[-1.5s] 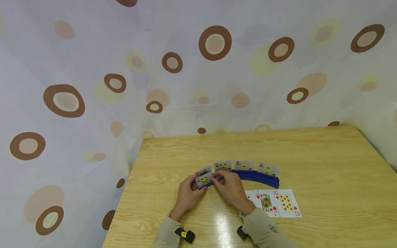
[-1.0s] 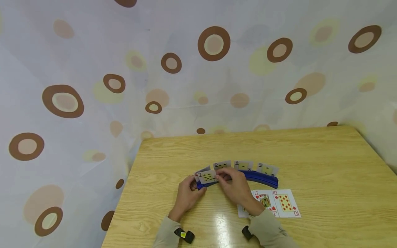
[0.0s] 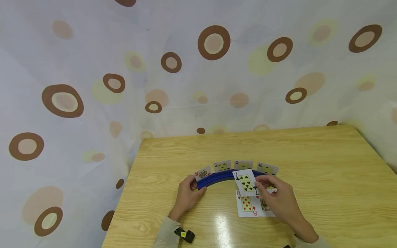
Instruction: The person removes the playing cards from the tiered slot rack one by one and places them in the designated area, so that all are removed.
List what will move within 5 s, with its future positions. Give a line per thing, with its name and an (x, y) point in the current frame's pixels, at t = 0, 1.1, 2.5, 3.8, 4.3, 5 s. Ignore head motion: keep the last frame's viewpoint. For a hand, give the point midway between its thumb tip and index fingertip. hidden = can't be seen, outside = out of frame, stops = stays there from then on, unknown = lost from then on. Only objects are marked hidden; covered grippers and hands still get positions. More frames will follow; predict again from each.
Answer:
seven of spades playing card: (246, 183) (289, 191) (306, 201) stops
right hand: (257, 180) (301, 185) (317, 194) (293, 179) (280, 170) (273, 171)

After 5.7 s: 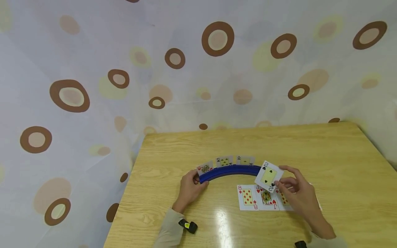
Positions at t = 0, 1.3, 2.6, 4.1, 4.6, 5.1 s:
two of spades playing card: (269, 176) (252, 222) stops
ace of clubs playing card: (245, 161) (245, 161) (245, 161) (245, 161) (247, 162) (257, 173)
right hand: (279, 173) (258, 209) (263, 193) (257, 162) (258, 162) (268, 172)

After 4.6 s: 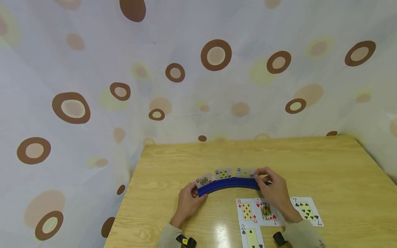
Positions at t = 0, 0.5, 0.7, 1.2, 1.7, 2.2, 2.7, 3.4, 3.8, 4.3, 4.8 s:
ace of clubs playing card: (246, 174) (256, 184) (261, 196) (269, 216) (273, 228) (275, 238) (276, 241) stops
right hand: (257, 173) (268, 184) (272, 193) (281, 215) (283, 225) (285, 234) (285, 237) (287, 237) (284, 228) (271, 208) (255, 191)

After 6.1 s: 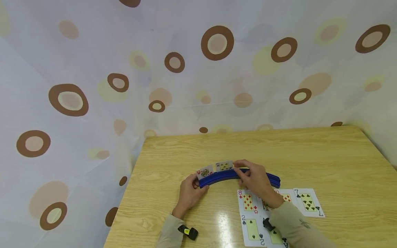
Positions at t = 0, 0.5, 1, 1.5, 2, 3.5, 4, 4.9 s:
five of clubs playing card: (225, 166) (222, 167) (227, 164) (238, 166) (249, 172) (274, 198) (286, 213) (300, 235)
right hand: (236, 165) (233, 165) (238, 164) (249, 167) (260, 171) (286, 194) (298, 206) (313, 230)

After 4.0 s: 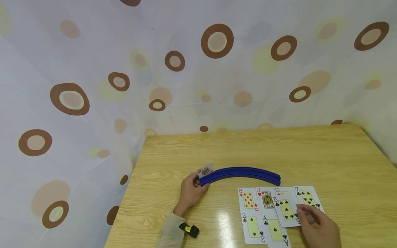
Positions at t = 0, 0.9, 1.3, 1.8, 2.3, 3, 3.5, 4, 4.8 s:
five of clubs playing card: (287, 210) (300, 232) (298, 231) (297, 227) (295, 220) stops
right hand: (299, 204) (313, 228) (311, 228) (312, 225) (310, 221) (284, 202) (254, 187) (234, 176) (223, 163)

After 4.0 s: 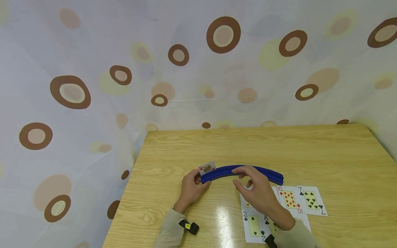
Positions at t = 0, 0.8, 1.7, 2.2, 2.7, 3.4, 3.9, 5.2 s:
queen of hearts playing card: (207, 169) (207, 169) (207, 169) (207, 168) (210, 164) (232, 168) (247, 177) (290, 198)
right hand: (236, 175) (225, 161) (219, 165) (219, 167) (222, 164) (245, 167) (258, 175) (303, 194)

